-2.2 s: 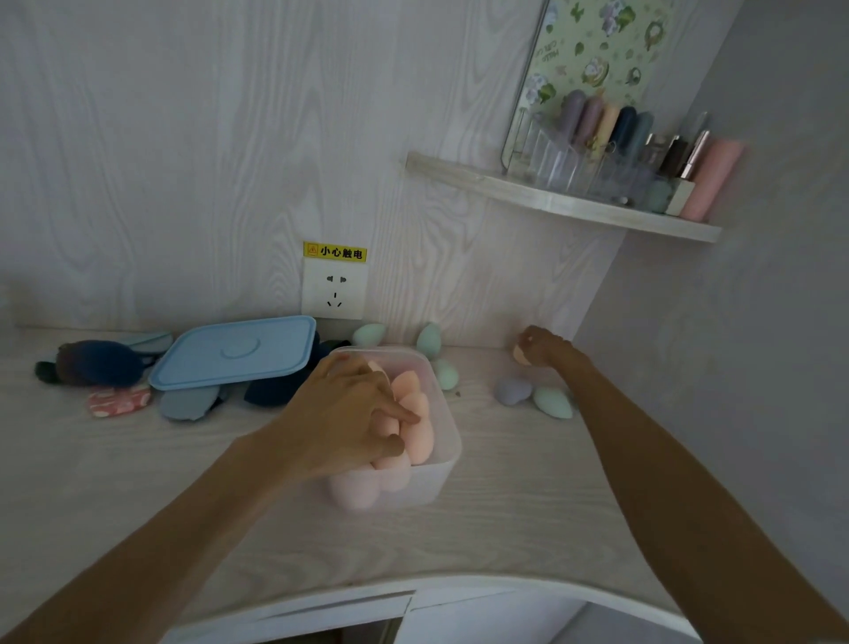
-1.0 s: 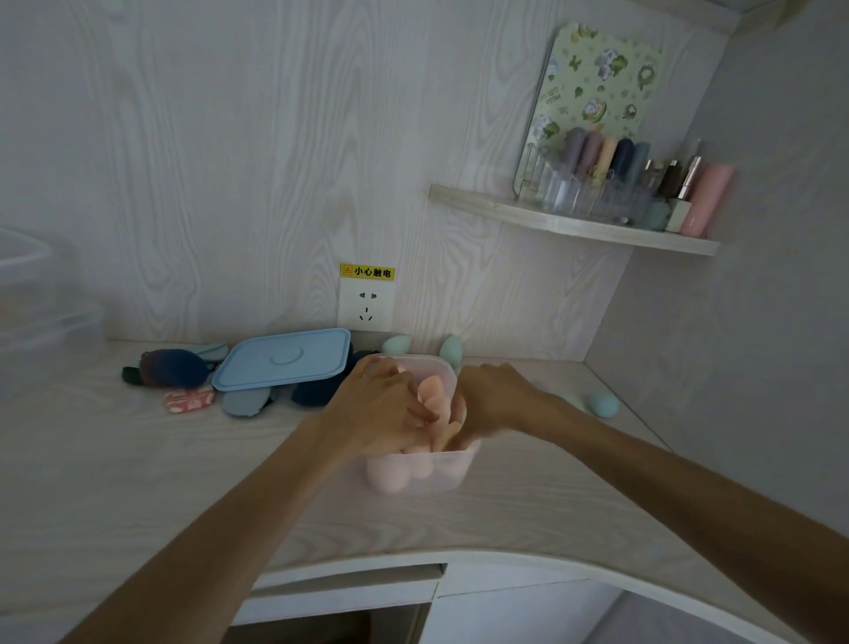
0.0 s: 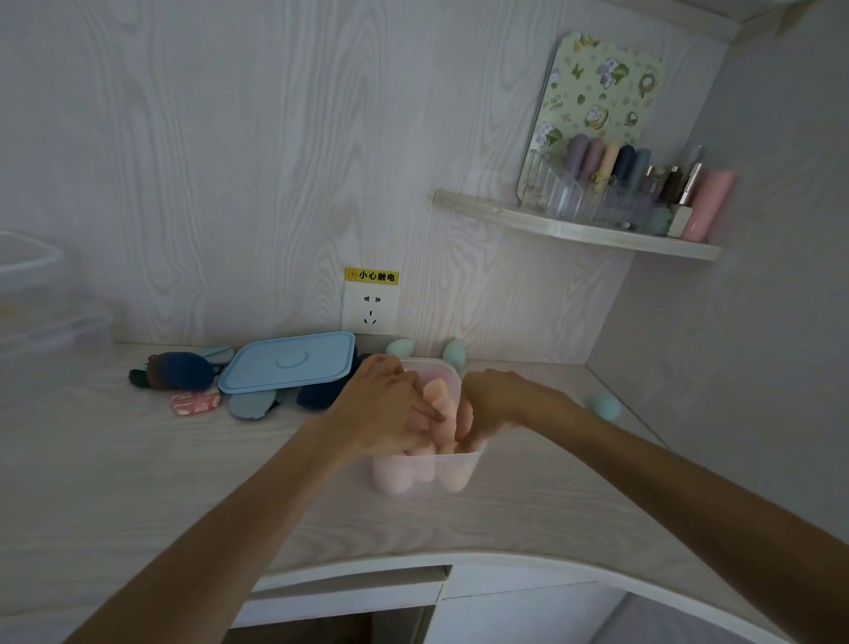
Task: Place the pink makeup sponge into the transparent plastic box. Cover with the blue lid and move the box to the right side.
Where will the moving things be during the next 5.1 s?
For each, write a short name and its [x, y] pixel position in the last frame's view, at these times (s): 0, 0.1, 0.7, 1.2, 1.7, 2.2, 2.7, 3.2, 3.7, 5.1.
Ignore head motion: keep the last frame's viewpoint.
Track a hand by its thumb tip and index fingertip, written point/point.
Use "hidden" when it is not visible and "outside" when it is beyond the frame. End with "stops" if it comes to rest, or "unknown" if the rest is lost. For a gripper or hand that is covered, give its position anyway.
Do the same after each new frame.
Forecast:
peach makeup sponge: [454, 469] [454, 470] [334, 462] stops
clear plastic tub of peach sponges: [424, 430] [424, 430] [425, 428] [389, 428] [389, 436] stops
light blue lid: [289, 361] [289, 361] [289, 361] [289, 361] [289, 361] [295, 335] [398, 311] [402, 383] [397, 408] [393, 410]
left hand: [436, 435]/[437, 416] [437, 437]/[437, 415] [402, 415]/[362, 427] [328, 378]/[306, 368] [236, 330]/[227, 341] [241, 355]/[251, 347] [320, 286]/[320, 311] [328, 347]/[320, 342] [318, 373]/[307, 386] [367, 384]/[368, 358]
right hand: [453, 448]/[456, 411] [452, 445]/[456, 411] [442, 362]/[437, 355] [459, 418]/[476, 428] [374, 323]/[393, 337] [349, 324]/[357, 321] [462, 297]/[462, 293] [458, 382]/[464, 366] [456, 381]/[456, 403] [414, 386]/[415, 359]

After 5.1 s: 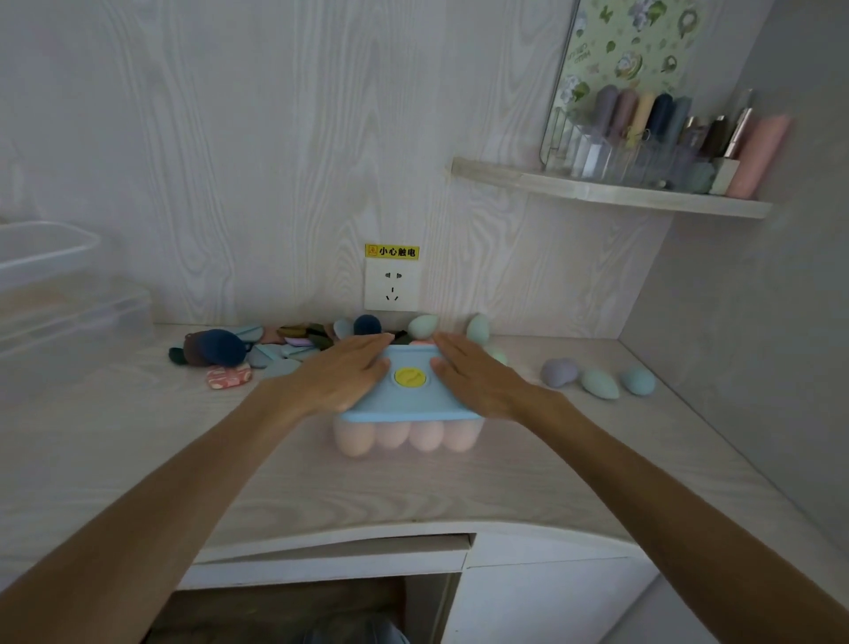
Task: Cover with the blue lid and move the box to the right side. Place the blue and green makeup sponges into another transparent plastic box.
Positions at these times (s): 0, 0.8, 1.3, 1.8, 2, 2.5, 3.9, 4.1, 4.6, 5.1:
peach makeup sponge: [354, 437] [354, 437] [537, 329] hidden hidden hidden hidden hidden hidden hidden
clear plastic tub of peach sponges: [409, 422] [408, 418] [580, 315] [594, 341] [598, 344] [600, 346] [592, 345] stops
light blue lid: [410, 381] [412, 383] [581, 277] [596, 312] [603, 317] [608, 320] [599, 322] stops
clear box with white-rimmed hinged lid: [40, 266] [40, 266] [40, 266] [40, 266] [40, 266] [40, 266] [40, 266] [40, 266] [5, 261] [280, 379]
left hand: [387, 358]/[389, 333] [343, 386]/[344, 393] [528, 293]/[526, 310] [565, 320]/[547, 341] [573, 315]/[553, 339] [577, 324]/[557, 346] [107, 298]/[125, 295] outside outside [210, 421]/[174, 394]
right hand: [434, 359]/[436, 333] [479, 385]/[464, 399] [651, 268]/[642, 292] [666, 319]/[667, 326] [664, 323]/[657, 324] [623, 349]/[619, 334] [244, 328]/[240, 333] [110, 280]/[126, 267] [53, 233]/[92, 253] [330, 374]/[339, 389]

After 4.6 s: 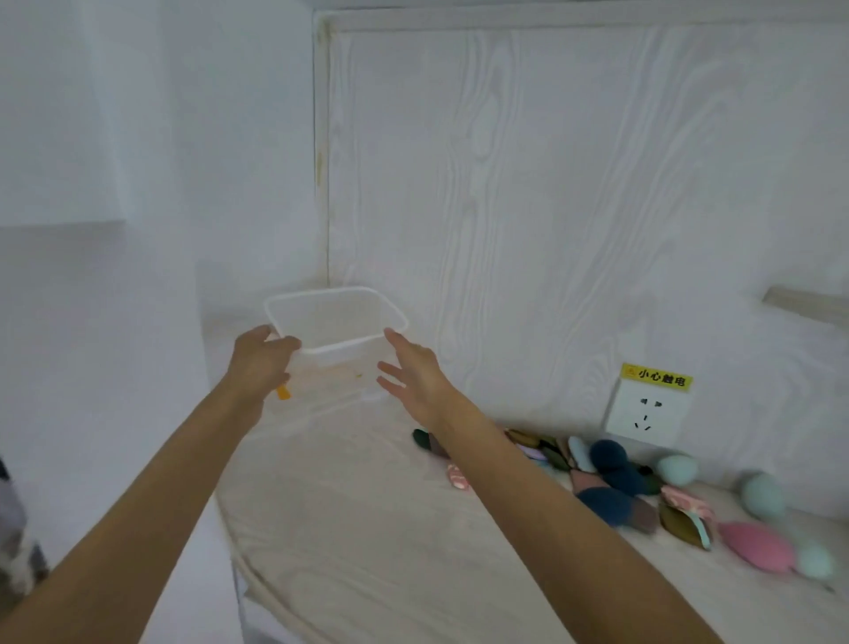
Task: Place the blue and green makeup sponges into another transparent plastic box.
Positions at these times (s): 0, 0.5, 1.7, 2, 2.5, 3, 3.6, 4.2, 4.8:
clear box with white-rimmed hinged lid: [336, 340] [538, 504] [602, 598] [603, 599] [565, 598] [389, 548] [458, 534] [502, 526] [503, 532]
dark blue makeup sponge: [465, 445] [465, 445] [465, 445] [465, 445] [465, 445] [465, 445] [569, 402] [448, 518] [439, 526]
left hand: [298, 341]/[297, 330] [507, 561]/[457, 505] outside/[536, 533] outside/[518, 513] [514, 511]/[514, 505] [330, 476]/[331, 478] [386, 476]/[382, 480] [419, 474]/[436, 455] [444, 516]/[443, 477]
right hand: [383, 330]/[391, 342] [641, 546]/[638, 562] outside [743, 540]/[701, 524] [600, 557]/[619, 464] [494, 417]/[502, 406] [563, 407]/[569, 382] [447, 538]/[447, 504] [458, 531]/[456, 509]

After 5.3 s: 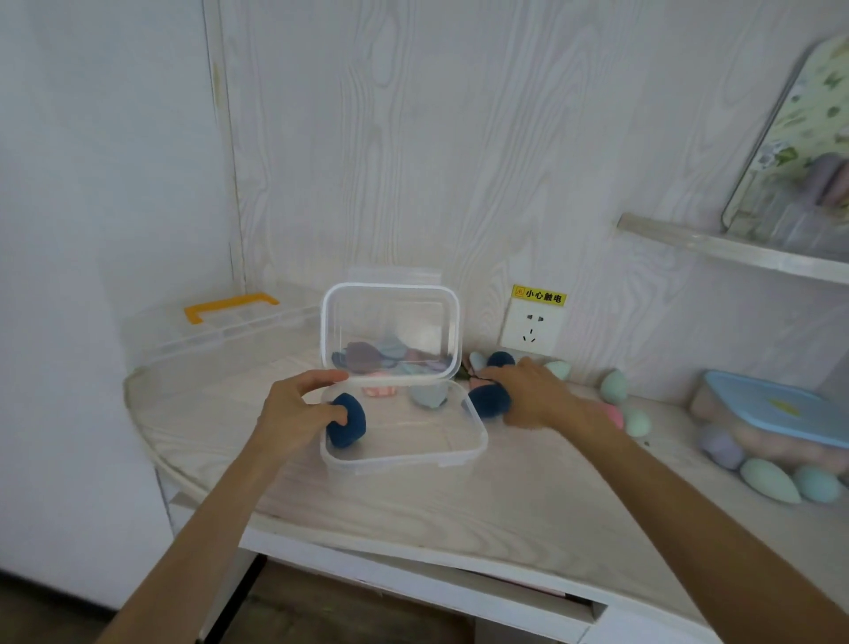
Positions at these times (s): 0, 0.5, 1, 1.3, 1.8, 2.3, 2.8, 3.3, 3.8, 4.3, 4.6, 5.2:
clear box with white-rimmed hinged lid: [402, 425] [464, 415] [467, 405] [470, 407] [464, 406] [462, 409] [504, 421] stops
dark blue makeup sponge: [346, 420] [409, 412] [410, 405] [415, 401] [413, 401] [415, 401] [411, 401] [392, 402] [403, 403] [455, 414] [454, 413] [455, 423]
dark blue makeup sponge: [490, 400] [478, 368] [436, 402] [441, 399] [439, 403] [441, 401] [436, 402] [418, 403] [429, 405] [478, 416] stops
dark blue makeup sponge: [500, 361] [500, 361] [500, 361] [500, 361] [500, 361] [500, 361] [500, 363] [501, 365] [538, 337] [521, 403] [500, 409] [497, 410]
left hand: [339, 413]/[347, 376] [407, 409]/[404, 371] [404, 392]/[398, 347] [402, 386]/[407, 351] [409, 392]/[423, 357] [410, 392]/[440, 358] [402, 387]/[445, 381] [379, 390]/[426, 380] [395, 391]/[436, 380] [448, 401]/[485, 391] [450, 407]/[486, 392] [451, 403]/[500, 382]
right hand: [507, 409]/[479, 376] [472, 384]/[480, 356] [428, 417]/[441, 402] [441, 405]/[447, 385] [436, 410]/[445, 403] [439, 402]/[442, 397] [474, 388]/[459, 366] [496, 366]/[499, 352] [549, 330]/[540, 331] [515, 411]/[524, 407] [490, 418]/[510, 423] [499, 413]/[501, 416]

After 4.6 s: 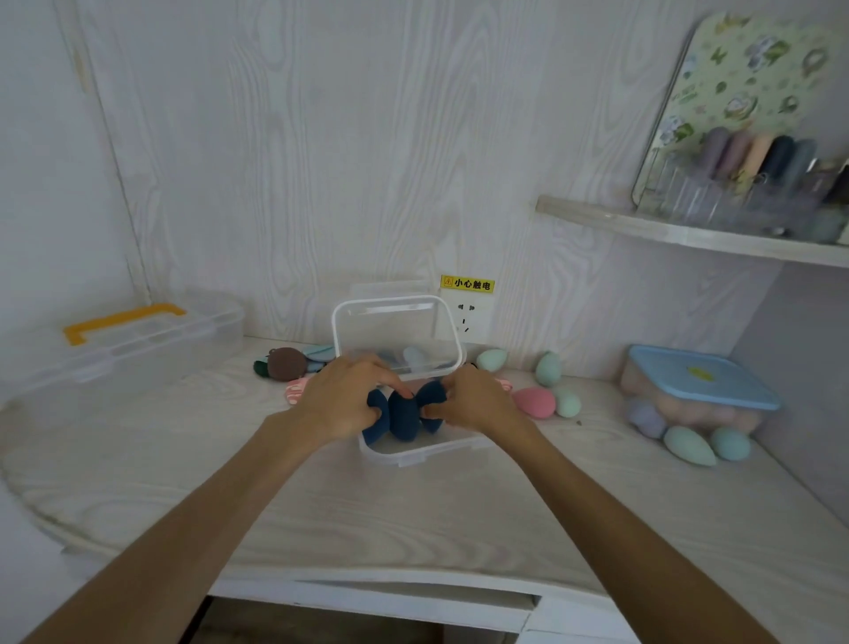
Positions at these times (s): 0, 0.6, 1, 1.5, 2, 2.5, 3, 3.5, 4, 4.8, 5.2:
clear box with white-rimmed hinged lid: [430, 420] [430, 420] [430, 420] [430, 420] [430, 420] [402, 428] [403, 430] [396, 425] [399, 418] [435, 423] [435, 423]
dark blue makeup sponge: [375, 416] [376, 426] [376, 430] [368, 426] [358, 441] [364, 459] [367, 462] [360, 467] [368, 466] [407, 471] [407, 471]
dark blue makeup sponge: [403, 416] [401, 415] [400, 415] [391, 417] [384, 423] [394, 430] [392, 426] [387, 418] [385, 427] [421, 431] [423, 426]
dark blue makeup sponge: [431, 405] [425, 407] [427, 406] [419, 408] [412, 409] [415, 411] [409, 408] [393, 404] [389, 408] [423, 412] [423, 413]
bright pink makeup sponge: [535, 402] [535, 402] [535, 402] [524, 370] [430, 396] [430, 396] [420, 386] [398, 384] [388, 380] [425, 384] [422, 382]
mint green makeup sponge: [491, 360] [491, 360] [491, 360] [491, 360] [491, 360] [491, 360] [491, 360] [491, 360] [489, 361] [450, 409] [437, 391]
left hand: [376, 409]/[413, 389] [376, 404]/[427, 377] [375, 405]/[430, 388] [367, 405]/[424, 388] [363, 404]/[426, 383] [385, 426]/[431, 389] [403, 436]/[422, 386] [396, 433]/[402, 394] [396, 429]/[395, 400] [438, 422]/[434, 384] [434, 423]/[429, 393]
right hand: [419, 415]/[442, 418] [428, 409]/[430, 413] [466, 378]/[448, 370] [518, 363]/[519, 349] [440, 387]/[438, 384] [429, 384]/[432, 387] [427, 378]/[429, 366] [407, 378]/[412, 376] [481, 376]/[485, 344] [437, 393]/[447, 384] [438, 383]/[450, 373]

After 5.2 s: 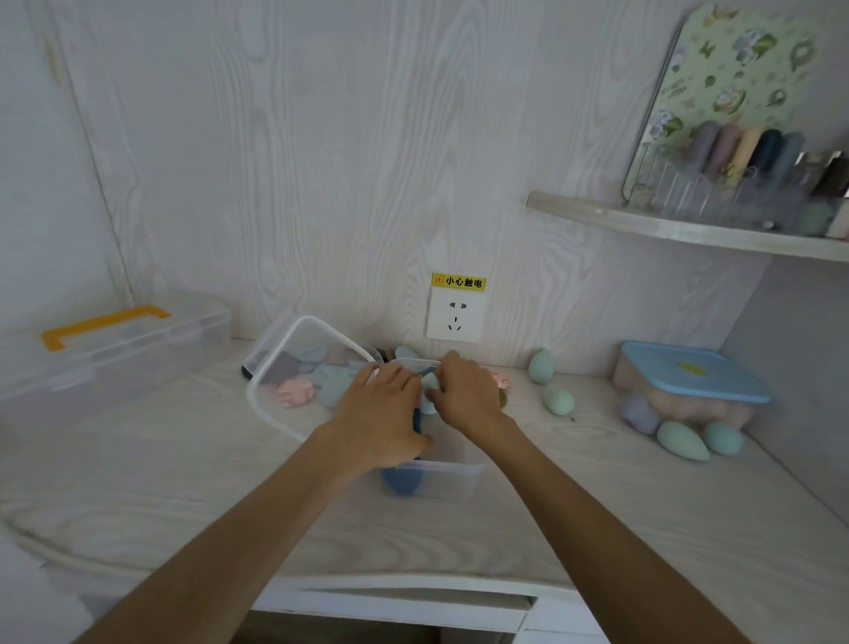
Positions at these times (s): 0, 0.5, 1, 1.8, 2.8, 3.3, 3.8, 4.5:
bright pink makeup sponge: [413, 383] [409, 381] [406, 378] [394, 375] stops
mint green makeup sponge: [558, 400] [558, 400] [558, 400] [437, 409] [428, 414] [423, 412] [425, 408] [427, 416]
mint green makeup sponge: [541, 367] [541, 367] [541, 367] [541, 367] [541, 367] [539, 364] [438, 420] [432, 437]
right hand: [430, 383]/[443, 373] [432, 375]/[438, 375] [534, 351]/[537, 347] [445, 405]/[449, 405] [447, 416]/[432, 390] [530, 364]/[553, 360] [437, 441]/[442, 413] [441, 424]/[443, 424]

